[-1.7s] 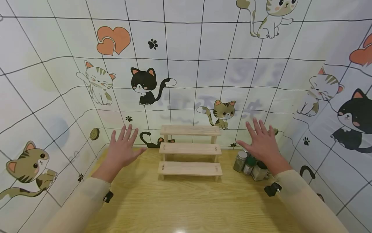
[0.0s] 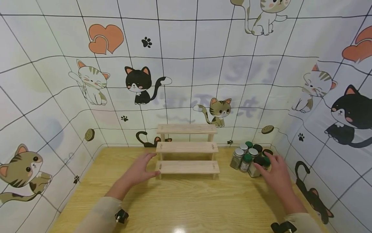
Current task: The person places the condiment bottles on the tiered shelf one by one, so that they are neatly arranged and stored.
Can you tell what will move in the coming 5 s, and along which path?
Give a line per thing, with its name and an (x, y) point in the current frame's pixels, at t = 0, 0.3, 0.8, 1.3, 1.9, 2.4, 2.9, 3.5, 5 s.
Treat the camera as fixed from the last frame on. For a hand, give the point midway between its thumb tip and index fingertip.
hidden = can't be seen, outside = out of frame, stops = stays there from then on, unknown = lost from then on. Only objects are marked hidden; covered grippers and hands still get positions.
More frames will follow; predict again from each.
black-capped jar of white seasoning: (256, 167) (256, 167) (255, 167) (255, 167) (257, 162) (254, 154) (241, 144) (214, 130) (171, 120)
right hand: (263, 158) (263, 161) (261, 162) (260, 163) (263, 159) (260, 149) (246, 137) (219, 123) (174, 113)

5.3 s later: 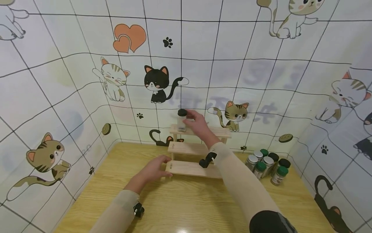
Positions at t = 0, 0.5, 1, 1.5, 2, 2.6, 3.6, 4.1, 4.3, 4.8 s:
green-capped labeled spice bottle: (280, 175) (280, 175) (280, 175) (280, 175) (280, 175) (280, 175) (279, 177) (274, 168) (271, 163) (256, 149)
right hand: (185, 115) (186, 115) (210, 129) (241, 146) (276, 158) (289, 170) (282, 172) (277, 165) (273, 160) (258, 145)

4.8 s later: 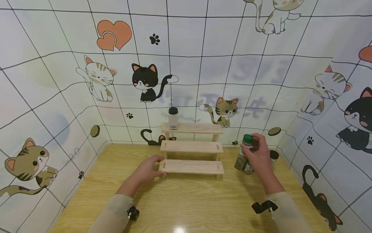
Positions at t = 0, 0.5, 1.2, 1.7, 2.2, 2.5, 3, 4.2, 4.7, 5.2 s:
green-capped labeled spice bottle: (246, 144) (229, 133) (202, 119) (193, 119) stops
right hand: (249, 140) (231, 128) (202, 114) (195, 115) (193, 115) (196, 115) (213, 124) (262, 146) (276, 151) (276, 154)

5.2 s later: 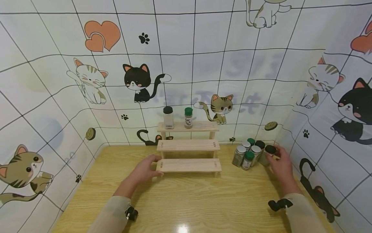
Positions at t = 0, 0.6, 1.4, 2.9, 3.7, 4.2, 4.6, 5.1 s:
black-capped jar of greenish-beige spice: (267, 155) (271, 153) (253, 136) (208, 118) stops
right hand: (273, 149) (276, 146) (256, 128) (210, 111) (213, 112) (224, 120) (234, 128) (245, 138)

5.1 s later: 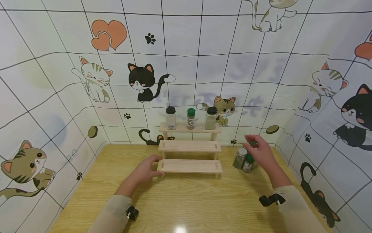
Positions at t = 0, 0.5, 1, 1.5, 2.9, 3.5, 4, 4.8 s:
green-capped labeled spice bottle: (248, 163) (248, 163) (248, 163) (248, 164) (243, 162) (227, 150) (205, 140) (177, 137)
right hand: (247, 140) (253, 152) (252, 156) (250, 159) (244, 156) (228, 144) (206, 135) (177, 131)

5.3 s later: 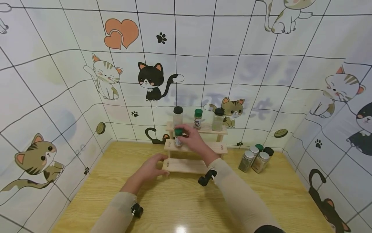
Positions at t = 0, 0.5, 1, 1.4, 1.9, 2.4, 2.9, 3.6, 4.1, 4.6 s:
silver-lidded jar of dried herbs: (246, 161) (246, 161) (246, 161) (246, 161) (246, 161) (246, 161) (248, 162) (245, 166) (243, 169) (242, 161)
right hand: (178, 132) (179, 131) (191, 134) (211, 139) (243, 147) (253, 153) (250, 155) (246, 162) (243, 163) (240, 154)

